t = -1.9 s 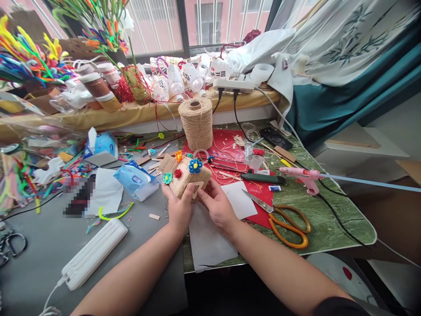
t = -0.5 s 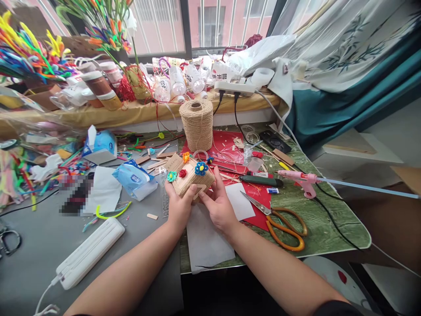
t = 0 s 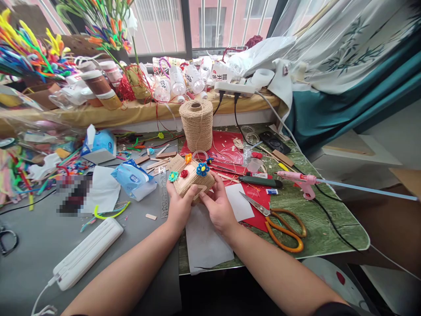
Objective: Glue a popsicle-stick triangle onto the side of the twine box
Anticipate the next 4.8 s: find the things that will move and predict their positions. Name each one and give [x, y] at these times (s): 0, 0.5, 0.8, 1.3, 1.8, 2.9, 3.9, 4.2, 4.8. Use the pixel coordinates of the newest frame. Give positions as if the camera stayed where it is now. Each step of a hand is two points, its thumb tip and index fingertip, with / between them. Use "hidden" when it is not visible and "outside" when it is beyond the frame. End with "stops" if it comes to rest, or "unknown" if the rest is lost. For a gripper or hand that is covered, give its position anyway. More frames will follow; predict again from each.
twine-wrapped box with flowers: [192, 178] [195, 181] [196, 182] [196, 183] [197, 183] [199, 182] stops
short popsicle stick piece: hidden hidden hidden hidden hidden [194, 189] [199, 196] [199, 195] [200, 191]
left hand: [194, 184]/[178, 175] [192, 184]/[184, 174] [195, 191]/[187, 173] [193, 187]/[188, 175] [193, 187]/[189, 177] [200, 196]/[190, 170] [203, 204]/[186, 168] [201, 202]/[186, 167] [202, 198]/[189, 166]

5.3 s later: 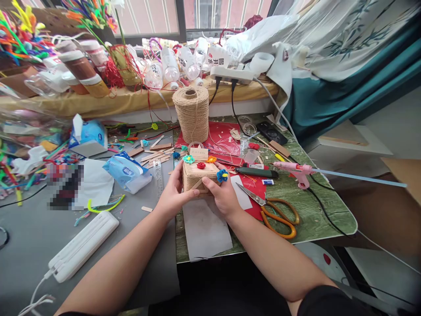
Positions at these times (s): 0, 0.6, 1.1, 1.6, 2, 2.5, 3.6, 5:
twine-wrapped box with flowers: [200, 174] [200, 173] [201, 174] [200, 174] [199, 174] [199, 173] [192, 171] [199, 174]
short popsicle stick piece: [197, 183] [197, 184] [197, 183] [196, 183] [196, 183] [194, 179] [186, 175] [195, 188]
left hand: [200, 190]/[186, 158] [200, 190]/[185, 159] [201, 191]/[187, 159] [199, 190]/[187, 159] [198, 189]/[186, 159] [196, 186]/[185, 160] [190, 180]/[187, 163] [196, 195]/[182, 159]
right hand: [205, 178]/[216, 161] [205, 179]/[216, 160] [205, 178]/[216, 159] [204, 178]/[216, 159] [204, 180]/[215, 159] [201, 182]/[207, 165] [199, 185]/[212, 159] [200, 189]/[216, 159]

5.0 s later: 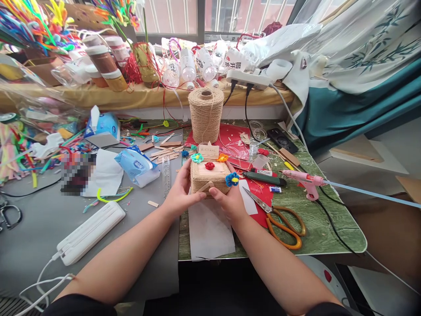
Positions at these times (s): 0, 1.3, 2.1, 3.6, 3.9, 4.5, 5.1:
twine-wrapped box with flowers: [209, 174] [208, 171] [203, 167] [199, 167] [199, 165] [195, 161] [193, 160]
short popsicle stick piece: [205, 187] [203, 184] [200, 174] hidden hidden hidden hidden
short popsicle stick piece: hidden hidden hidden [205, 187] [211, 189] [223, 194] [223, 194]
left hand: [205, 194]/[193, 158] [207, 191]/[195, 158] [205, 181]/[194, 158] [204, 181]/[191, 162] [206, 180]/[183, 155] [191, 174]/[181, 173] [183, 173]/[179, 173]
right hand: [210, 189]/[226, 160] [211, 182]/[224, 158] [210, 180]/[217, 165] [212, 180]/[219, 174] [212, 176]/[213, 177] [213, 179]/[212, 176] [215, 179]/[214, 177]

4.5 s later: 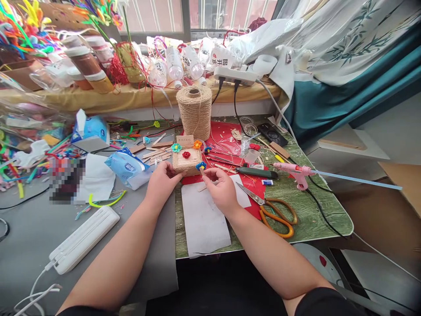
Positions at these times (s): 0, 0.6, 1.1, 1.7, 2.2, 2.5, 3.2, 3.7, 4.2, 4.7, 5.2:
short popsicle stick piece: [203, 173] [203, 172] [218, 164] [214, 200] [214, 200] [212, 202] [214, 205] [209, 208] [203, 188] [198, 187] [199, 181]
short popsicle stick piece: hidden hidden [204, 189] [204, 189] [202, 189] [205, 195] [201, 199] [203, 193] [204, 186] [200, 186] [200, 179]
short popsicle stick piece: [203, 190] [203, 190] [203, 190] [203, 190] [203, 190] [203, 190] [214, 193] [213, 193] [212, 193] [211, 193] [203, 184]
left hand: [184, 173]/[174, 172] [175, 173]/[171, 173] [196, 186]/[193, 184] [197, 200]/[195, 200] [201, 198]/[200, 189] [200, 195]/[201, 194] [198, 202]/[192, 204] [192, 201]/[192, 201] [202, 192]/[203, 194] [200, 187]/[198, 191] [199, 183]/[197, 184]
right hand: [205, 176]/[204, 174] [206, 176]/[206, 174] [221, 169]/[220, 165] [218, 201]/[216, 203] [219, 206]/[219, 201] [219, 206]/[218, 206] [220, 200]/[219, 198] [219, 206]/[219, 208] [200, 197]/[209, 197] [219, 193]/[216, 192] [205, 188]/[210, 184]

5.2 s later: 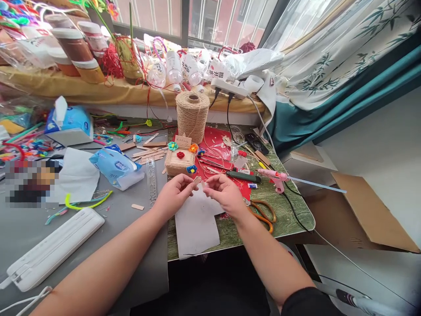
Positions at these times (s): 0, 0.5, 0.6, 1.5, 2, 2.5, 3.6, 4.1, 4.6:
white paper sheet with cut-out corner: [197, 219] [197, 219] [197, 219] [197, 219] [196, 219] [205, 192] [228, 158] stops
red paper sheet: [217, 172] [217, 172] [217, 172] [217, 172] [217, 172] [217, 172] [217, 172] [217, 172] [217, 189]
short popsicle stick piece: [197, 183] [193, 181] [186, 177] [164, 166] [164, 167] [163, 164] [192, 183] [198, 187] [192, 177]
short popsicle stick piece: [197, 181] [193, 178] [186, 173] [161, 158] [161, 159] [160, 157] [191, 183] [197, 187] [191, 177]
short popsicle stick piece: [203, 185] [192, 184] [186, 180] [159, 158] [158, 159] [157, 156] [192, 183] [197, 187] [192, 177]
left hand: [198, 185]/[194, 186] [192, 182]/[189, 181] [186, 177]/[182, 175] [161, 163]/[158, 161] [160, 163]/[157, 161] [159, 162]/[156, 160] [194, 187]/[190, 188] [197, 190]/[194, 191] [192, 181]/[189, 180]
right hand: [203, 190]/[207, 186] [198, 203]/[201, 191] [200, 205]/[199, 186] [202, 203]/[197, 177] [202, 206]/[196, 189] [221, 196]/[219, 176] [227, 180]/[226, 172] [215, 220]/[207, 208] [200, 221]/[198, 200]

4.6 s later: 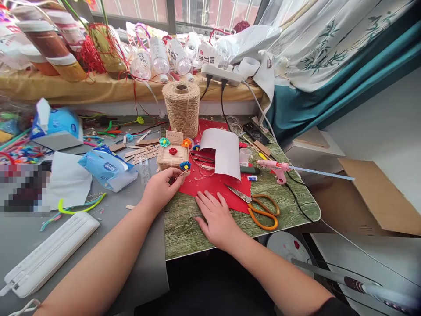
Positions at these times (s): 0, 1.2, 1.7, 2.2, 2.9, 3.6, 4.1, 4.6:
red paper sheet: [212, 185] [218, 199] stops
short popsicle stick piece: [184, 174] [192, 187] [215, 213] [212, 208] [220, 204] [220, 198] [220, 199] [220, 202]
short popsicle stick piece: [184, 174] [194, 184] [213, 211] [209, 209] [217, 207] [212, 205] stops
short popsicle stick piece: [184, 174] [191, 190] [215, 214] [212, 208] [228, 193] stops
left hand: [184, 178]/[182, 177] [194, 186]/[190, 187] [212, 219]/[212, 213] [203, 210]/[201, 211] [207, 216]/[213, 214] [209, 214]/[211, 213] [205, 214]/[212, 212] [203, 214]/[213, 212]
right hand: [195, 219]/[193, 197] [239, 229]/[235, 222] [223, 213]/[219, 210] [218, 211]/[216, 210] [231, 206]/[223, 199] [225, 200]/[222, 200] [227, 206]/[224, 201] [225, 204]/[226, 208]

